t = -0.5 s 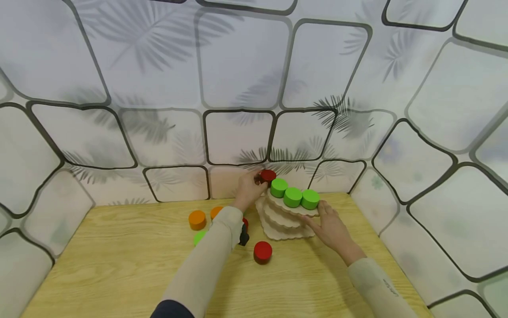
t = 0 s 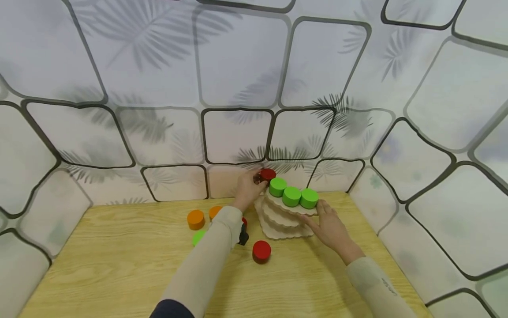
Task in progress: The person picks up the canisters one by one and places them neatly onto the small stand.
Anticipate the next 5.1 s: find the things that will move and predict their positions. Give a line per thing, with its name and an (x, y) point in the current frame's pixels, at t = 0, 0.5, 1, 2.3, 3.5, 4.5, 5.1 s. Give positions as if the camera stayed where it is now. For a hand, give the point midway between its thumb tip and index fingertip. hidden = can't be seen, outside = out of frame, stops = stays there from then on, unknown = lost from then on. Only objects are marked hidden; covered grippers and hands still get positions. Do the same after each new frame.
red canister: (261, 252) (261, 252) (261, 252) (263, 253) (264, 251) (270, 239) (280, 229)
left hand: (264, 175) (265, 175) (257, 182) (262, 250) (265, 251) (272, 237) (281, 228)

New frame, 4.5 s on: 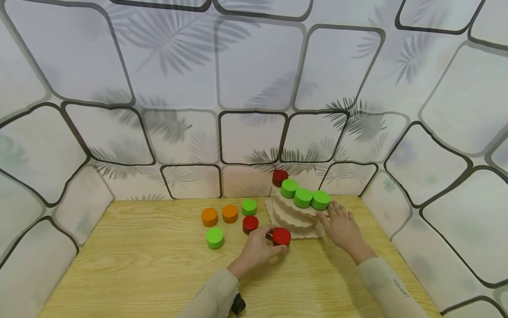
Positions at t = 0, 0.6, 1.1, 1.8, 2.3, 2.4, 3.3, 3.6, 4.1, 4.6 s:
red canister: (281, 238) (291, 229) (293, 225) (295, 222) (296, 219) (296, 219) (299, 217) stops
left hand: (284, 237) (292, 227) (296, 223) (297, 219) (293, 218) (294, 217) (297, 219) (298, 219) (299, 219) (295, 216)

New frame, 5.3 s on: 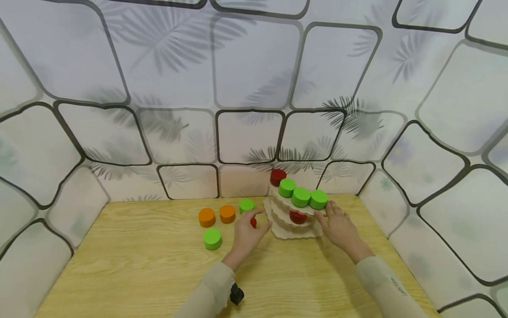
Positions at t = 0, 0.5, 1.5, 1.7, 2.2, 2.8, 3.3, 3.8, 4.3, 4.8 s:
red canister: (252, 223) (252, 223) (247, 226) (247, 226) (246, 226) (257, 224) (264, 219) (270, 215) (274, 212) (278, 212)
left hand: (267, 216) (256, 217) (248, 221) (248, 222) (249, 225) (259, 223) (267, 217) (271, 212) (275, 210) (282, 209)

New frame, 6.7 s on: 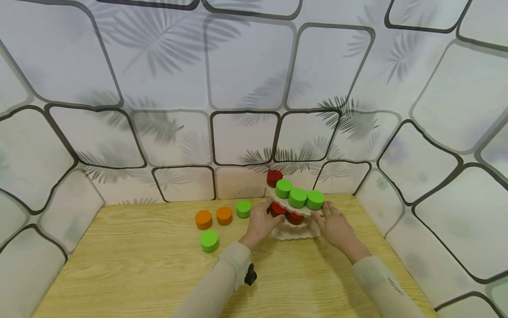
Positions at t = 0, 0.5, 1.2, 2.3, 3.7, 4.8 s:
left hand: (281, 207) (281, 207) (281, 206) (247, 216) (211, 233) (211, 238)

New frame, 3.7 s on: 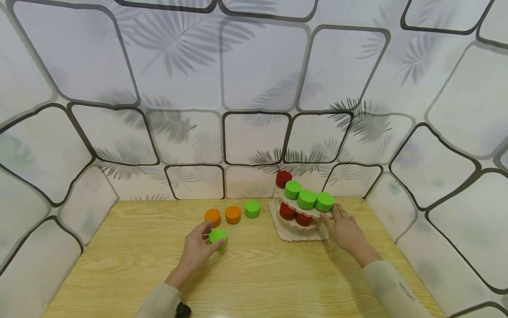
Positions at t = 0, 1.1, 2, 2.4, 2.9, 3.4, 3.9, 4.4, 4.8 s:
green canister: (218, 238) (218, 237) (240, 221) (252, 214) (261, 207) (268, 203) (272, 202) (274, 200) (275, 199)
left hand: (220, 231) (220, 236) (243, 220) (253, 213) (264, 206) (269, 201) (272, 199) stops

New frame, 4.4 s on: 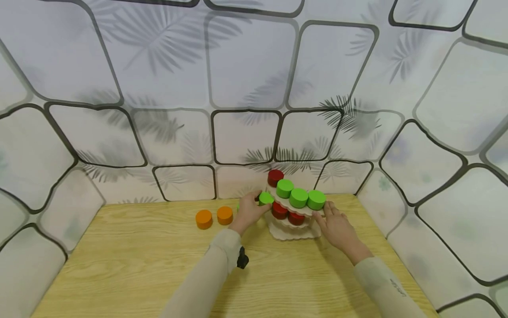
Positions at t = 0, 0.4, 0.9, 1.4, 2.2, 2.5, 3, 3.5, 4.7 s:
left hand: (266, 197) (267, 197) (267, 195) (270, 196) (269, 196) (266, 197) (250, 201) (223, 205) (203, 213)

